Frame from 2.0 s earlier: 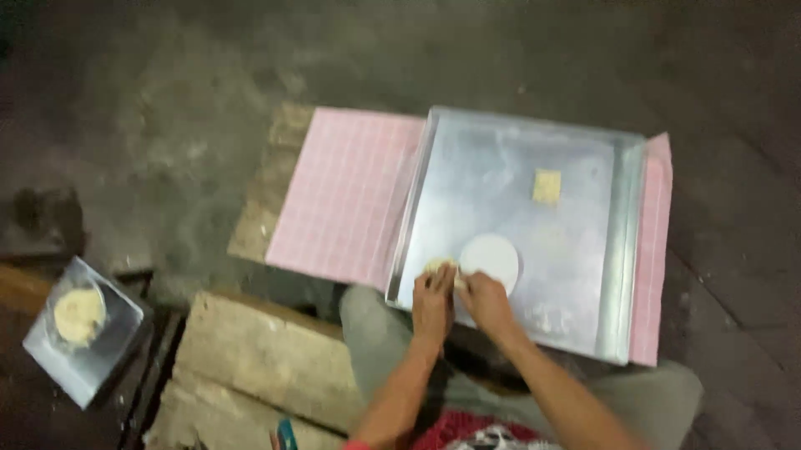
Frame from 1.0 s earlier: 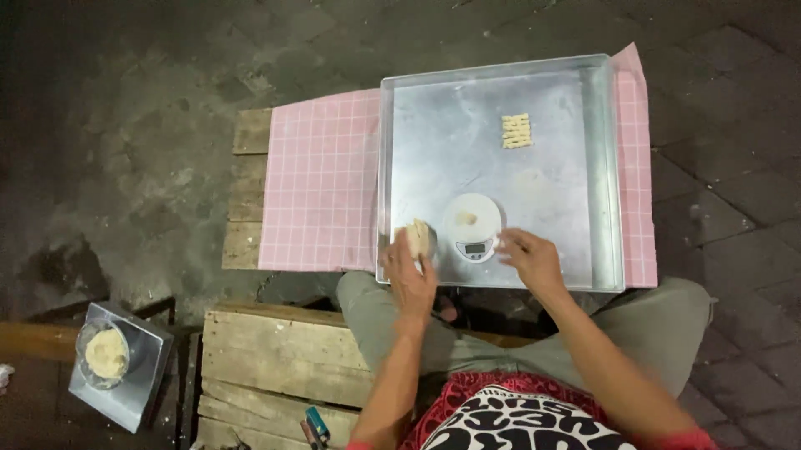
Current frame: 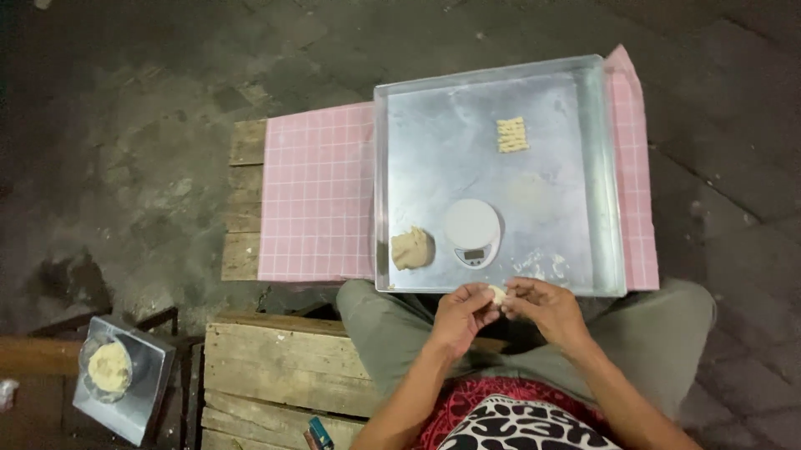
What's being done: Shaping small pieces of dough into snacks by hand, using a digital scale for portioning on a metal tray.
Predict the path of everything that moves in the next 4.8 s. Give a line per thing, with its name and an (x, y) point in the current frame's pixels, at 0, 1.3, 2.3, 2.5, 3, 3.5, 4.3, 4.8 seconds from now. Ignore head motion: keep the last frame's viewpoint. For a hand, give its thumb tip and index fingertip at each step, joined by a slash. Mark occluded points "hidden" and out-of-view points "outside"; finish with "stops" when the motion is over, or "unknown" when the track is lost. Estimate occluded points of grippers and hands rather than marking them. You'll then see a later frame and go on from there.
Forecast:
small dough piece: (497, 296) (516, 297) (516, 295) (514, 295) (516, 295) (512, 300) (493, 324) (503, 307)
left hand: (491, 294)/(488, 288) (509, 296)/(508, 288) (506, 292)/(513, 291) (508, 294)/(508, 288) (507, 291)/(511, 291) (507, 288)/(513, 292) (499, 310)/(495, 263) (496, 254)/(532, 255)
right hand: (507, 299)/(508, 287) (519, 304)/(519, 289) (519, 302)/(521, 287) (520, 303)/(520, 287) (515, 302)/(519, 286) (516, 305)/(519, 287) (499, 295)/(498, 228) (501, 302)/(502, 243)

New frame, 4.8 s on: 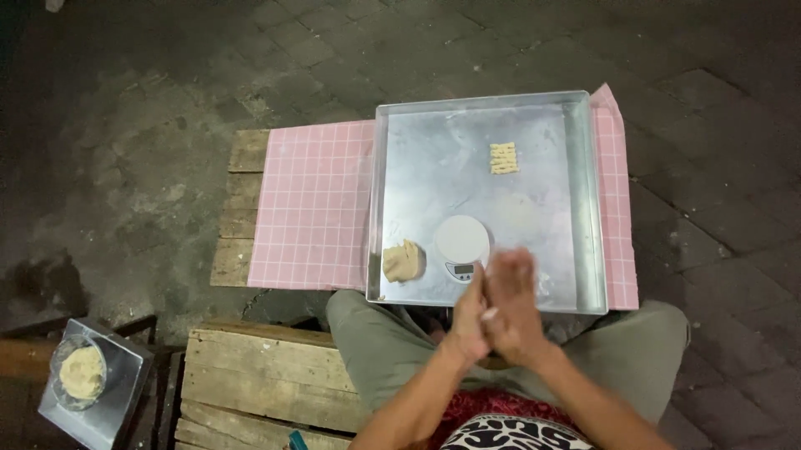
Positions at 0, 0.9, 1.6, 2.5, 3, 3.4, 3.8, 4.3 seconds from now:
small dough piece: (489, 314) (504, 272) hidden hidden hidden hidden hidden hidden
left hand: (483, 263)/(517, 266) (514, 268)/(515, 266) (540, 263)/(543, 235) (566, 249)/(542, 213) (576, 195)/(551, 161) (574, 222)/(551, 187) (577, 238)/(554, 200) (575, 190)/(550, 156)
right hand: (487, 309)/(489, 252) (607, 215)/(640, 201) (585, 224)/(615, 220) (588, 224)/(616, 220) stops

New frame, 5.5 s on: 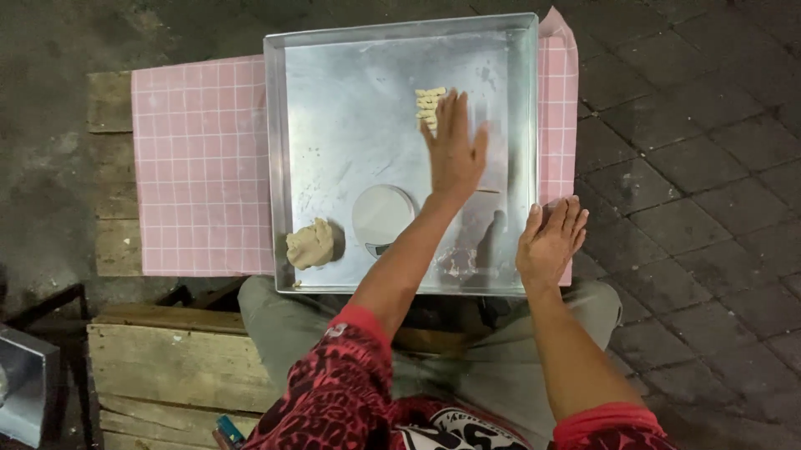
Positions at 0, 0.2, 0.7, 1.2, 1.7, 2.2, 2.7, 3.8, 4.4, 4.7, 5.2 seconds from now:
small dough piece: (486, 190) (479, 187) (465, 226) (445, 291) (442, 299) (434, 304) (436, 312) (435, 303) (432, 310) stops
left hand: (489, 131)/(468, 99) (464, 191)/(464, 168) (469, 229)/(468, 225) (438, 301)/(434, 292) (433, 306)/(438, 301) (433, 317)/(431, 304) (423, 317)/(427, 309) (430, 310)/(424, 293) (426, 308)/(417, 292) (429, 306)/(428, 299) (428, 304)/(430, 300)
right hand: (536, 208)/(563, 200) (536, 208)/(560, 200) (513, 244)/(515, 243) (459, 285)/(461, 282) (457, 305)/(460, 297) (445, 311)/(449, 304) (441, 317)/(447, 306) (440, 315)/(447, 304) (440, 314)/(445, 302) stops

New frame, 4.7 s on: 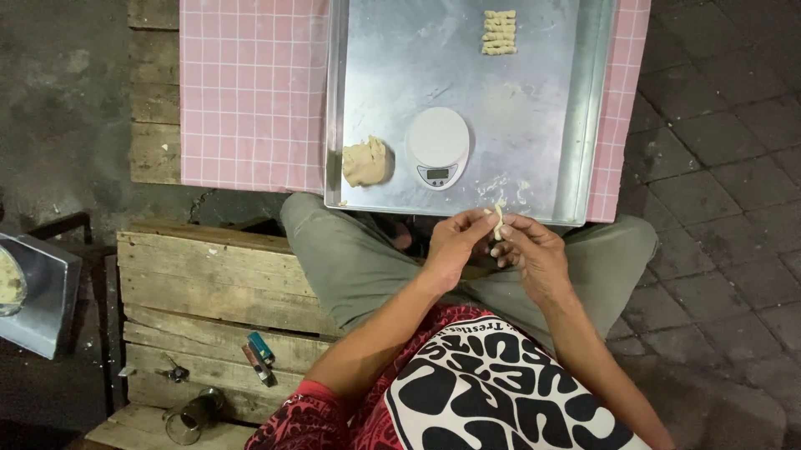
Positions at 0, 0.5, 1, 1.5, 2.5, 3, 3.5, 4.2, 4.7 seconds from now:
small dough piece: (498, 224) (496, 221) (493, 224) (493, 226) (495, 225) (496, 221) (497, 223) (478, 112) (538, 5)
left hand: (494, 216)/(488, 215) (494, 214)/(492, 214) (490, 218)/(486, 207) (491, 216)/(487, 208) (482, 217)/(480, 205) (476, 213)/(478, 209) (496, 231)/(494, 214) (483, 119)/(476, 110) (538, 9)/(543, 1)
right hand: (500, 229)/(502, 220) (499, 229)/(504, 213) (498, 230)/(503, 215) (496, 232)/(501, 211) (497, 236)/(503, 220) (506, 230)/(511, 217) (499, 226)/(503, 215) (572, 142)/(621, 137) (578, 137)/(621, 133)

